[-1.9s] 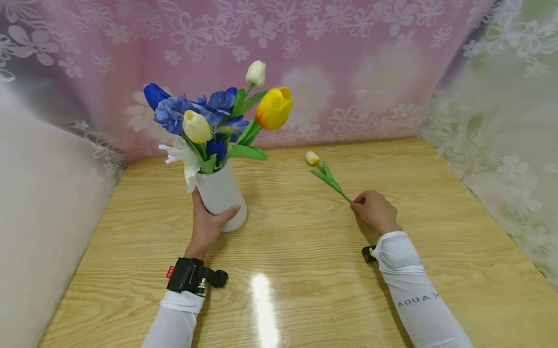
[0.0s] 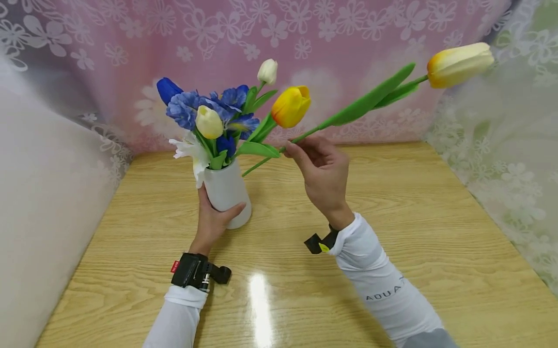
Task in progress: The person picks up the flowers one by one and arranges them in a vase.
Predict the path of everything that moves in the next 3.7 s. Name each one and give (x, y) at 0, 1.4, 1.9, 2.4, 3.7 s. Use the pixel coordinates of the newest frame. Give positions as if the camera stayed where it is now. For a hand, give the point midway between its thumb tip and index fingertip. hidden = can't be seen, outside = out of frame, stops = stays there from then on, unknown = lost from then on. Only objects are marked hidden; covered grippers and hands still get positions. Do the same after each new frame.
cream tulip with orange base and green leaves: (349, 114) (289, 99) (278, 108) (255, 120) (248, 147)
right hand: (293, 146) (252, 129) (245, 141) (236, 152) (248, 178)

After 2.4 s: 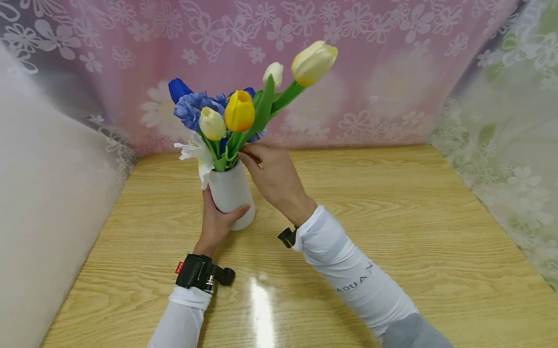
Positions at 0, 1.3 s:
cream tulip with orange base and green leaves: (260, 122) (252, 148)
right hand: (240, 154) (252, 179)

